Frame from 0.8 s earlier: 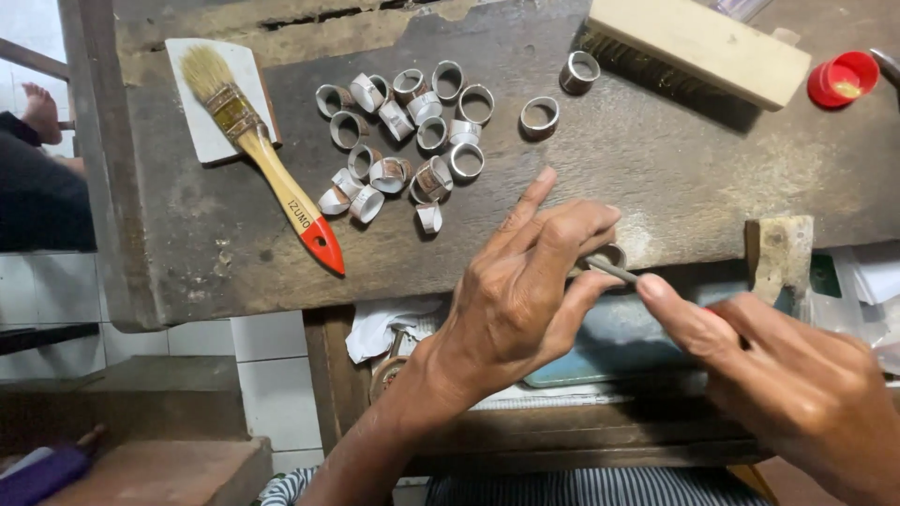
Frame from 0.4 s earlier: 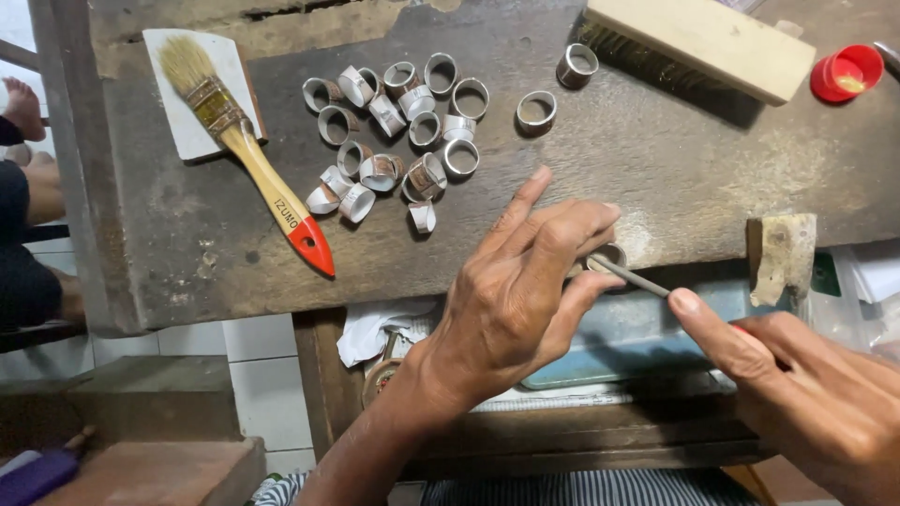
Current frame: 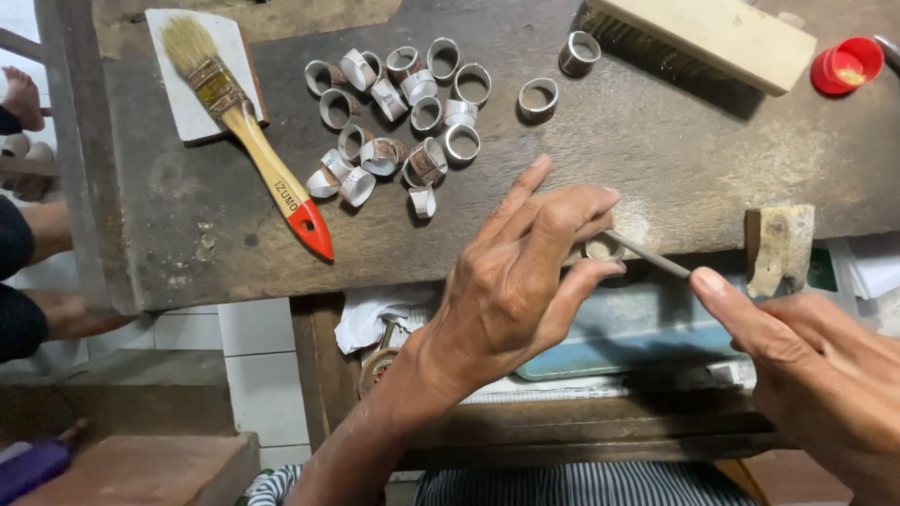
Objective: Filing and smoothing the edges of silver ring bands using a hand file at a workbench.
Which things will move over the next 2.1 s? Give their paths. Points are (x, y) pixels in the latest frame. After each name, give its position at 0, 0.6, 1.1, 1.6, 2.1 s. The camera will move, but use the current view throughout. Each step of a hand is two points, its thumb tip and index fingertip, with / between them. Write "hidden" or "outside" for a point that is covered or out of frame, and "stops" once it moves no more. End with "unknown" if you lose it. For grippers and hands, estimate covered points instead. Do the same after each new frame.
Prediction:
thin metal hand file: (658, 260) (610, 251) (606, 242) (666, 252) (715, 259)
silver ring band: (603, 249) (602, 248) (597, 245) (626, 243) (621, 240)
left hand: (623, 256)/(610, 201) (602, 252)/(606, 202) (601, 246)/(608, 195) (625, 261)/(626, 193) (648, 275)/(629, 168)
right hand: (758, 392)/(705, 287) (718, 289)/(633, 259) (702, 283)/(623, 250) (700, 284)/(646, 246) (796, 374)/(759, 280)

